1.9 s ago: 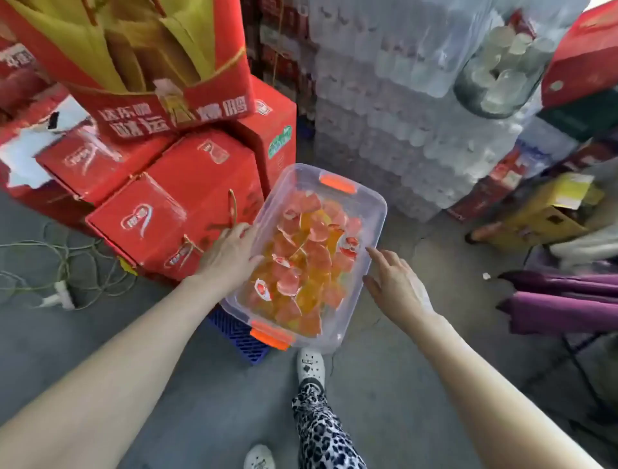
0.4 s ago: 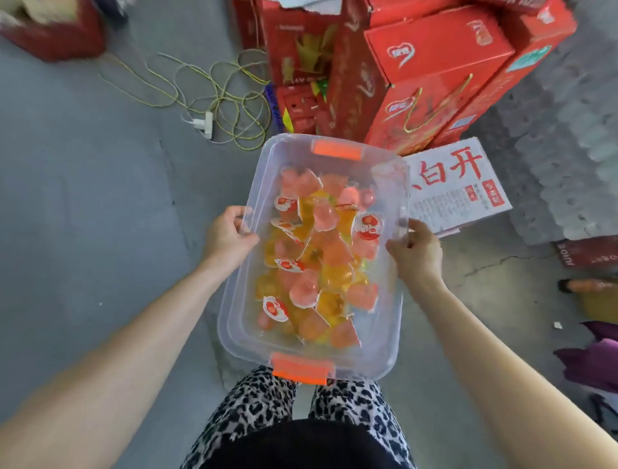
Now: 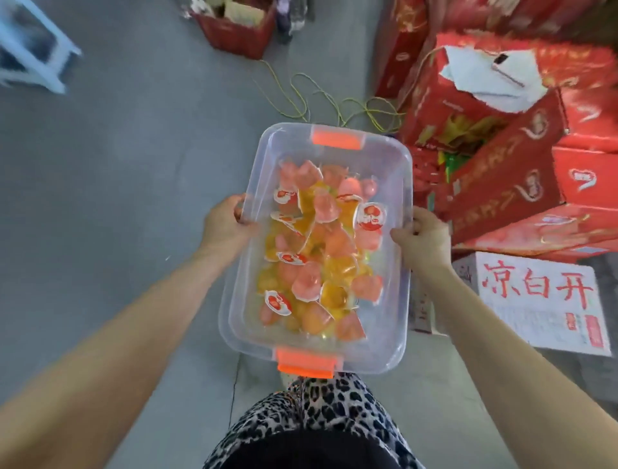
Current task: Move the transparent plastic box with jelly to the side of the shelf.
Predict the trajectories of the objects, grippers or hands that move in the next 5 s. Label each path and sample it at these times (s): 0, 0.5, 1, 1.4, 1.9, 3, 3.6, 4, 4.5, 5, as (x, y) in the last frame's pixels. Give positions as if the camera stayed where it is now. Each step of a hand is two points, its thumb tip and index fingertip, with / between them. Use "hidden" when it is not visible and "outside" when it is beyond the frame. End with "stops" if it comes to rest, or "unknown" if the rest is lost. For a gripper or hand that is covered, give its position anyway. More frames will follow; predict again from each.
transparent plastic box with orange latches: (319, 249) (200, 135) (68, 13) outside outside outside outside outside outside outside
left hand: (257, 223)/(251, 200) (128, 129)/(116, 114) outside outside outside outside outside outside outside outside
right hand: (394, 234)/(395, 222) (238, 87)/(246, 78) outside outside outside outside outside outside outside outside

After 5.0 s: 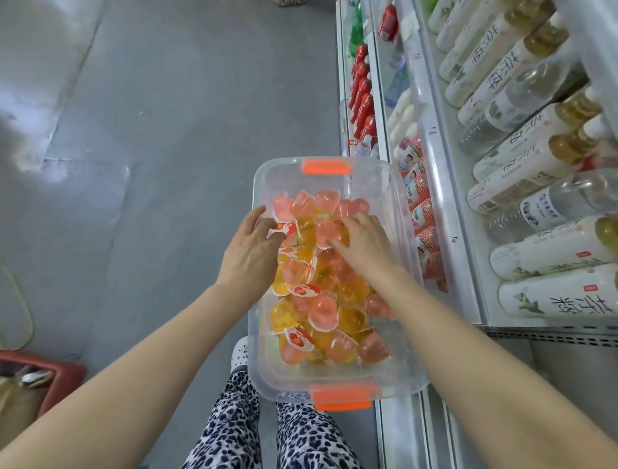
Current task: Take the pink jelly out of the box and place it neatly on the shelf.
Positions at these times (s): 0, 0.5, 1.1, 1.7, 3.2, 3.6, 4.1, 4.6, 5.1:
pink jelly cup: (328, 233) (365, 239) (466, 352) hidden outside outside stops
pink jelly cup: (295, 272) (309, 273) (327, 275) outside outside outside outside stops
left hand: (269, 256)/(277, 235) (301, 277)/(308, 260) (323, 300)/(335, 265) outside outside outside outside (525, 381)/(617, 363) (266, 280)/(284, 261)
right hand: (328, 236)/(342, 219) (353, 249)/(372, 231) (436, 342)/(467, 334) unknown

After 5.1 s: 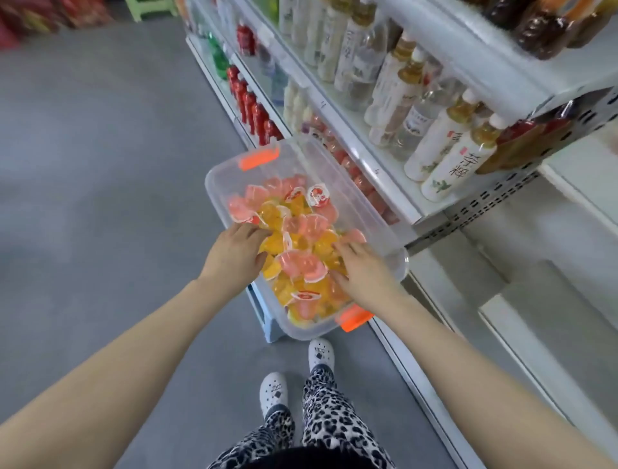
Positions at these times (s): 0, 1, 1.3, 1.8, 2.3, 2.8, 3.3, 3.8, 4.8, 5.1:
pink jelly cup: (353, 239) (353, 247) (364, 242) (500, 236) outside outside outside stops
pink jelly cup: (295, 263) hidden hidden (377, 210) (543, 189) (553, 179) (595, 160) (610, 157) stops
left hand: (258, 260)/(265, 237) (307, 259)/(282, 256) (300, 268)/(286, 248) (394, 228)/(388, 203) (588, 212)/(594, 174) (606, 195)/(604, 163) outside outside (276, 244)/(275, 223) (261, 252)/(267, 240)
right hand: (331, 271)/(334, 245) (349, 257)/(356, 238) (362, 251)/(371, 232) (487, 242)/(514, 216) outside outside outside outside (363, 258)/(361, 235) (338, 229)/(310, 208)

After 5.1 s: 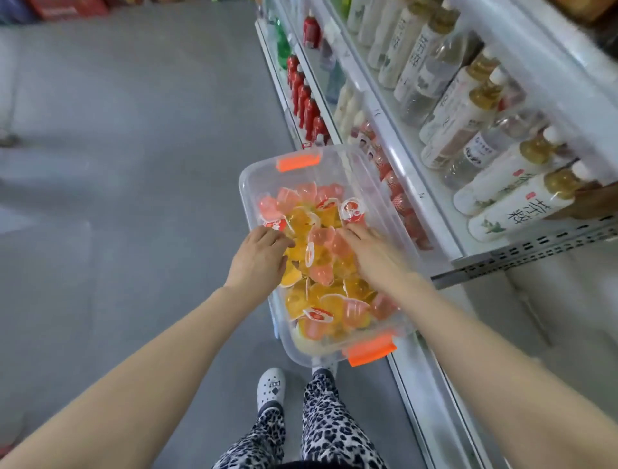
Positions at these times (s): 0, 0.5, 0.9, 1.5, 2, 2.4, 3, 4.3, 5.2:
pink jelly cup: hidden (348, 247) (363, 255) (397, 277) outside outside outside stops
pink jelly cup: (288, 199) (288, 199) (303, 211) (331, 232) (563, 309) outside outside outside outside
left hand: (280, 261)/(289, 250) (298, 244)/(297, 218) (286, 206)/(285, 191) (332, 249)/(330, 211) (565, 342)/(574, 294) outside outside outside (416, 251)/(417, 222)
right hand: (366, 253)/(340, 224) (358, 254)/(342, 226) (365, 262)/(359, 234) (383, 286)/(401, 261) outside outside outside outside (502, 303)/(514, 267)

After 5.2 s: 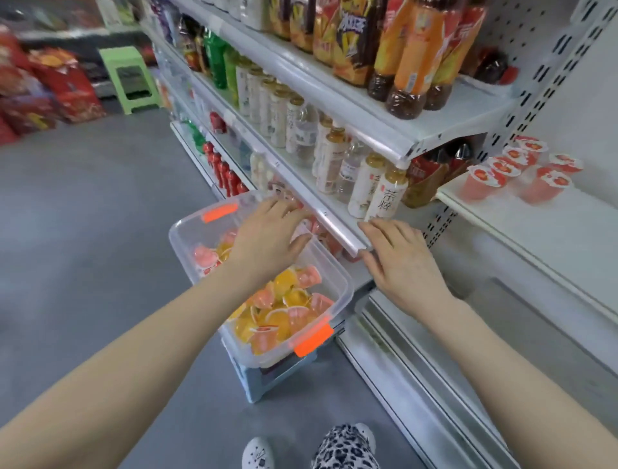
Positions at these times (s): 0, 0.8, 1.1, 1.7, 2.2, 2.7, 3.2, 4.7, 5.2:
pink jelly cup: (308, 277) hidden hidden hidden (302, 265) (458, 256) (563, 203) (538, 192) (538, 192)
pink jelly cup: hidden (253, 262) (253, 262) (264, 266) (258, 266) (363, 240) (474, 218) (516, 203) (519, 204)
left hand: (305, 235)/(301, 216) (235, 300)/(237, 291) (243, 286)/(241, 271) (261, 265)/(256, 254) (263, 270)/(254, 252) (374, 257)/(370, 221) (493, 231)/(486, 206) (539, 221)/(522, 175) (478, 188)/(466, 156)
right hand: (365, 249)/(367, 225) (314, 292)/(301, 269) (323, 292)/(304, 272) (304, 284)/(300, 275) (304, 280)/(301, 257) (431, 262)/(450, 239) (543, 211)/(553, 197) (582, 195)/(566, 178) (548, 181)/(545, 158)

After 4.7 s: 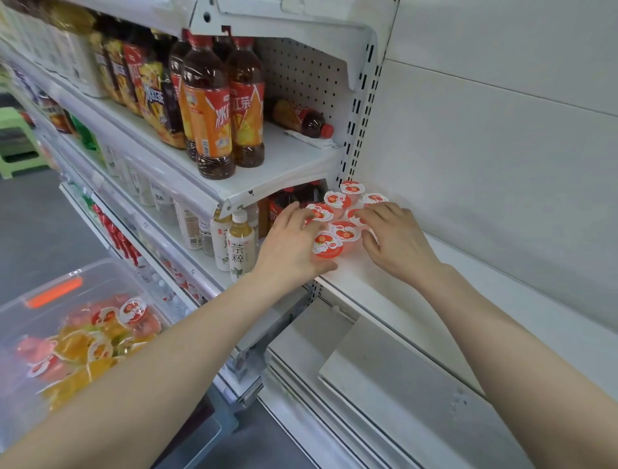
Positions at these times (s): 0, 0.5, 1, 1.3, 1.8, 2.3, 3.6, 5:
pink jelly cup: (147, 404) (147, 404) (147, 404) (147, 404) (137, 409) (154, 360) (410, 243) (413, 219)
pink jelly cup: (96, 443) (96, 443) (96, 443) (96, 443) (96, 443) (105, 437) (306, 241) (395, 220)
left hand: (337, 263)/(323, 221) (262, 244)/(255, 213) (77, 326)/(79, 301) (41, 404)/(44, 390) (41, 402)/(56, 393) (100, 456)/(93, 430) (318, 260)/(321, 219) (406, 233)/(397, 210)
right hand: (370, 234)/(361, 219) (320, 229)/(324, 207) (162, 318)/(167, 291) (138, 396)/(139, 373) (125, 432)/(139, 396) (141, 386)/(146, 351) (392, 248)/(410, 227) (408, 226)/(410, 206)

